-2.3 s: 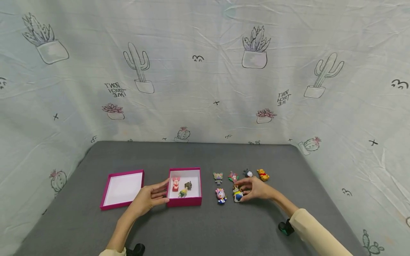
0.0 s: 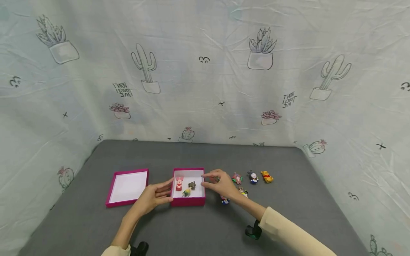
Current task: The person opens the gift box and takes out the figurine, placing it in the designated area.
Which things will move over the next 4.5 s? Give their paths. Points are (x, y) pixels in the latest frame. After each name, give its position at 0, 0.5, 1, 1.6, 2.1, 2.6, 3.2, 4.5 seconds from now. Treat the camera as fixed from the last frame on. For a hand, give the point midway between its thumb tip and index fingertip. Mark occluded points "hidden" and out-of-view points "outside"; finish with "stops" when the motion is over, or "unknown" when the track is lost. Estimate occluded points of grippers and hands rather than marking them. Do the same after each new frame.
brown-headed yellow and green figurine: (189, 189) (189, 189) (190, 188) (193, 189) (192, 182) (198, 177) (211, 182) (256, 200)
right hand: (200, 182) (189, 190) (186, 190) (188, 192) (188, 184) (196, 178) (209, 182) (257, 201)

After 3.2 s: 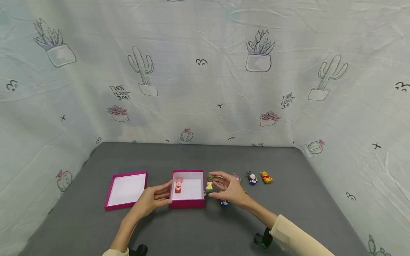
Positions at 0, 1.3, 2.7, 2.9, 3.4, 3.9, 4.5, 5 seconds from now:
brown-headed yellow and green figurine: (209, 186) (254, 203) (258, 202) (258, 201) (260, 201) (260, 202) (261, 200) (260, 204)
right hand: (208, 186) (256, 204) (257, 203) (257, 201) (258, 201) (258, 203) (257, 201) (256, 205)

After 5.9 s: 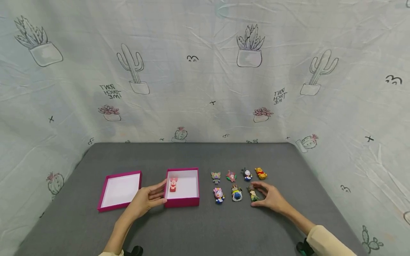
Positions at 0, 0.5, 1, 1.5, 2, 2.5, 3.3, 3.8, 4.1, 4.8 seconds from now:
right hand: (250, 196) (250, 195) (250, 194) (255, 194) (249, 195) (250, 194) (244, 176) (200, 174) (189, 178) (169, 188)

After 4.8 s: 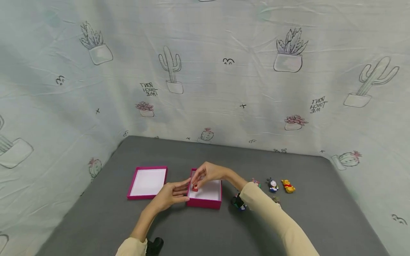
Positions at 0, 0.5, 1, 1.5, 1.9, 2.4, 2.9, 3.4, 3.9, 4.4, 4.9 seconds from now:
pink piglet figurine: (195, 185) (196, 194) (196, 194) (197, 193) (197, 193) (194, 193) (194, 193) (195, 190) (205, 182) (223, 180) (245, 192)
right hand: (193, 187) (193, 183) (202, 186) (198, 196) (195, 196) (194, 196) (191, 195) (192, 194) (200, 185) (219, 182) (242, 193)

